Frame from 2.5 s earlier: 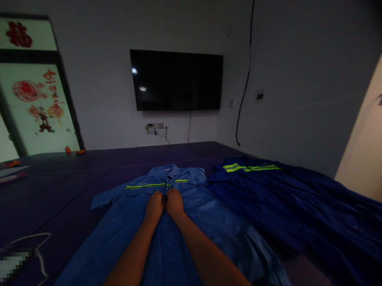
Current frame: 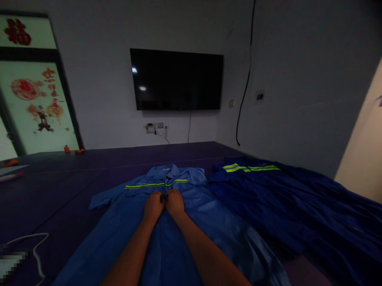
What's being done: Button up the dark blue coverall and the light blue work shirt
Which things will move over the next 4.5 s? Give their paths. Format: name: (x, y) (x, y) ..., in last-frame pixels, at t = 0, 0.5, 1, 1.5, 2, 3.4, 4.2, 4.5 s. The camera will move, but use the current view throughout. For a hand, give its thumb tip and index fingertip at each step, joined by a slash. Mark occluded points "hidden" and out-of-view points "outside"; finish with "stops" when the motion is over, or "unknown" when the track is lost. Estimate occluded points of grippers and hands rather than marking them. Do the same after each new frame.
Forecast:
left hand: (163, 199)/(163, 201) (163, 198)/(163, 200) (163, 198)/(163, 200) (163, 198)/(163, 200) (165, 200)/(163, 209) (164, 215)/(166, 221) (165, 215)/(164, 225) (165, 215)/(164, 226)
right hand: (168, 199)/(166, 195) (169, 199)/(167, 195) (169, 199)/(167, 196) (169, 198)/(166, 195) (172, 196)/(170, 190) (167, 221)/(166, 222) stops

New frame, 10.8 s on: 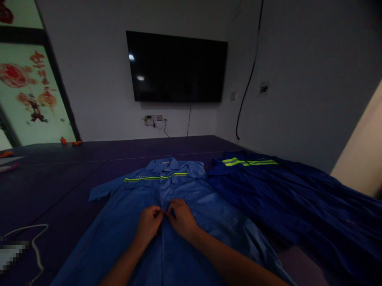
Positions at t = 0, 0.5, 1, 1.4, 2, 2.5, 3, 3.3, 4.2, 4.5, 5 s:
right hand: (169, 214)/(167, 215) (169, 213)/(167, 214) (169, 213)/(167, 215) (167, 212)/(167, 214) (167, 211)/(167, 212) (171, 211)/(167, 212) (171, 209)/(167, 213) (170, 210)/(166, 214) (170, 213)/(166, 215) (170, 213)/(167, 215) (173, 213)/(162, 204)

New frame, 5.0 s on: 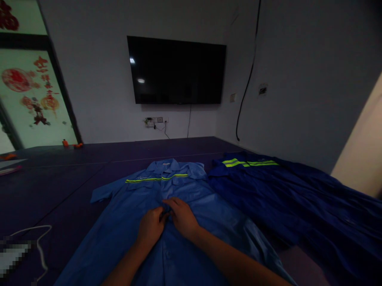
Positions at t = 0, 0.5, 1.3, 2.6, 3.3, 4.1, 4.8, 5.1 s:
light blue work shirt: (167, 218) (166, 218) (167, 217) (168, 218) (169, 218) (166, 227) (167, 223) (168, 223)
left hand: (166, 215)/(166, 219) (167, 214)/(165, 220) (167, 214)/(165, 217) (165, 217)/(167, 217) (168, 219)/(167, 223) (169, 260)/(161, 256) (172, 220)/(167, 224) (174, 224)/(164, 232)
right hand: (174, 214)/(164, 206) (173, 213)/(167, 212) (174, 213)/(168, 211) (171, 216)/(168, 213) (173, 212)/(169, 212) (169, 215)/(172, 230) (170, 230)/(172, 219) (172, 234)/(174, 233)

